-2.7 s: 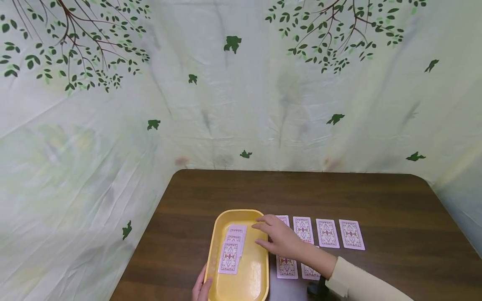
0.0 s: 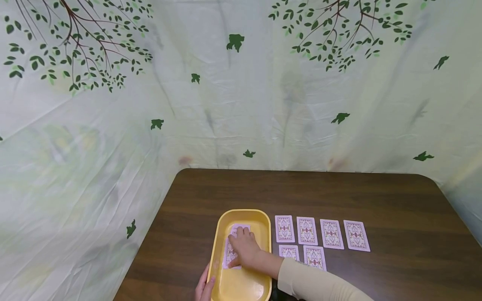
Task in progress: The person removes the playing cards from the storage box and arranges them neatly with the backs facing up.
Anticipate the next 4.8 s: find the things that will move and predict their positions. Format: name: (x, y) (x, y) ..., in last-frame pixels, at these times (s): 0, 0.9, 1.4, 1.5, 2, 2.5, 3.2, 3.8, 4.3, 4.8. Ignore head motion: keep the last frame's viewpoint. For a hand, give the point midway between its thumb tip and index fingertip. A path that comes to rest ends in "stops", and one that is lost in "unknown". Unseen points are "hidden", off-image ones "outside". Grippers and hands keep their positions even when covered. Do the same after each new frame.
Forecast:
pink patterned playing card: (233, 253) (234, 252) (233, 251) (233, 251) (232, 251) (232, 251) (232, 248) (276, 228) (316, 244) (331, 261)
right hand: (224, 254) (225, 256) (224, 252) (223, 252) (222, 253) (219, 255) (221, 249) (261, 226) (301, 243) (315, 265)

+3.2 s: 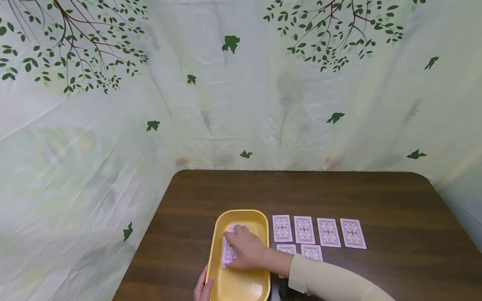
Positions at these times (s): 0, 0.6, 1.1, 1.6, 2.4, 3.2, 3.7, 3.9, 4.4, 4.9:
pink patterned playing card: (230, 248) (273, 227) (314, 242) (328, 259) (334, 266) stops
right hand: (219, 250) (259, 226) (299, 242) (313, 263) (320, 271) (322, 274) (322, 272) (322, 271) (303, 248) (263, 230)

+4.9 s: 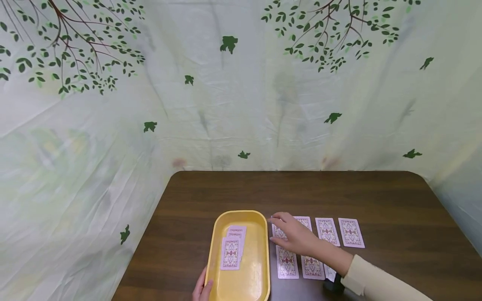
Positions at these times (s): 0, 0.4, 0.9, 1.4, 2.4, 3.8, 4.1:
right hand: (262, 230) (241, 234) (226, 245) (224, 251) (226, 246) (221, 249) (218, 252)

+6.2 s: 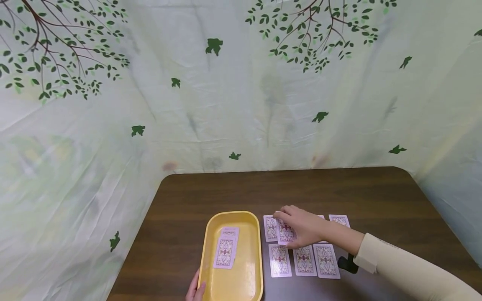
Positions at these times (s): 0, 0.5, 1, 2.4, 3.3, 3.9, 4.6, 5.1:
pink patterned playing card: (286, 230) (317, 237) (338, 246) (348, 268) (347, 260) stops
right hand: (271, 231) (302, 239) (322, 248) (335, 272) (333, 263) (334, 262) (326, 247) (273, 215)

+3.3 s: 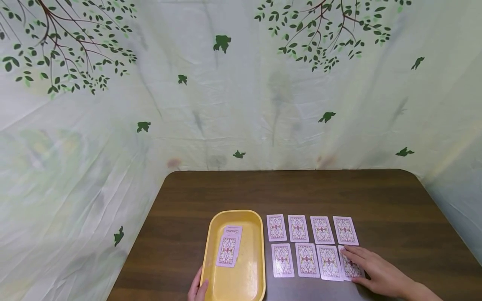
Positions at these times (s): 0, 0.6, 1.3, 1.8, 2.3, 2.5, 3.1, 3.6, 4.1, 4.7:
right hand: (337, 265) (338, 264) (330, 249) (278, 215) (238, 223) (225, 233) (211, 252) stops

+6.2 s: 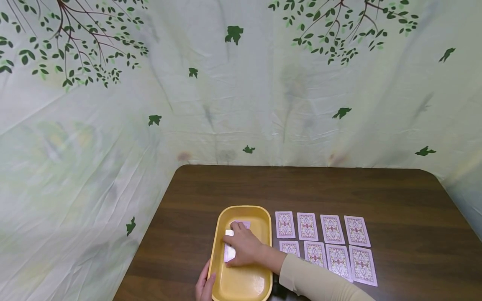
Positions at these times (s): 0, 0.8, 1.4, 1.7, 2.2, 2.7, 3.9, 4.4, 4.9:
pink patterned playing card: (232, 246) (234, 240) (266, 228) (283, 225) (297, 251) (293, 277) (294, 288) stops
right hand: (217, 253) (220, 245) (250, 231) (266, 229) (279, 252) (276, 278) (278, 294) stops

